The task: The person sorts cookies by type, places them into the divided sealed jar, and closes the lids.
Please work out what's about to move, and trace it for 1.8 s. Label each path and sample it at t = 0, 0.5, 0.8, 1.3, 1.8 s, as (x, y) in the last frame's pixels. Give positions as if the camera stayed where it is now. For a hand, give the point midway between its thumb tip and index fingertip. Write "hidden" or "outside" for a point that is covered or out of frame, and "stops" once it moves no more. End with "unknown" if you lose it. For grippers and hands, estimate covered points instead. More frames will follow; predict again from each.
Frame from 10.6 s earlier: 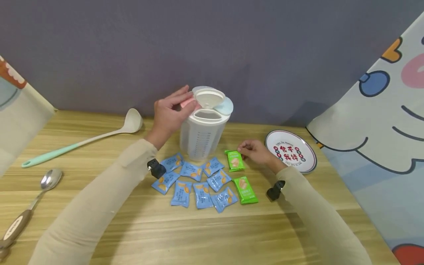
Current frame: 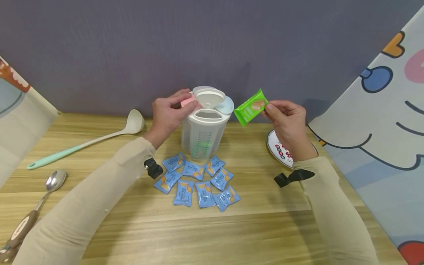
green cookie packet: (251, 107) (235, 101) (228, 99) (224, 97) (219, 104)
right hand: (271, 105) (256, 98) (248, 96) (244, 94) (238, 99)

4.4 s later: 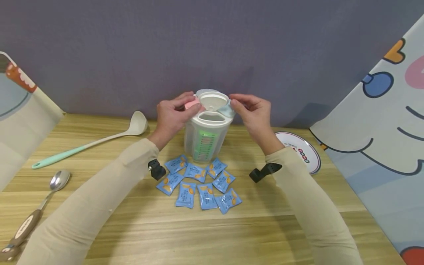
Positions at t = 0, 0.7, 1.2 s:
right hand: (233, 98) (230, 101) (231, 108)

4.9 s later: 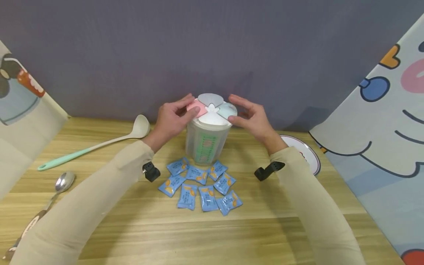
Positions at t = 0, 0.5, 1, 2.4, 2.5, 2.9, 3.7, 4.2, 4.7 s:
left hand: (197, 103) (197, 111) (198, 111) (190, 111) (192, 112) (199, 114) (193, 111) stops
right hand: (230, 108) (229, 112) (230, 113) (239, 120) (239, 116) (232, 110) (231, 118) stops

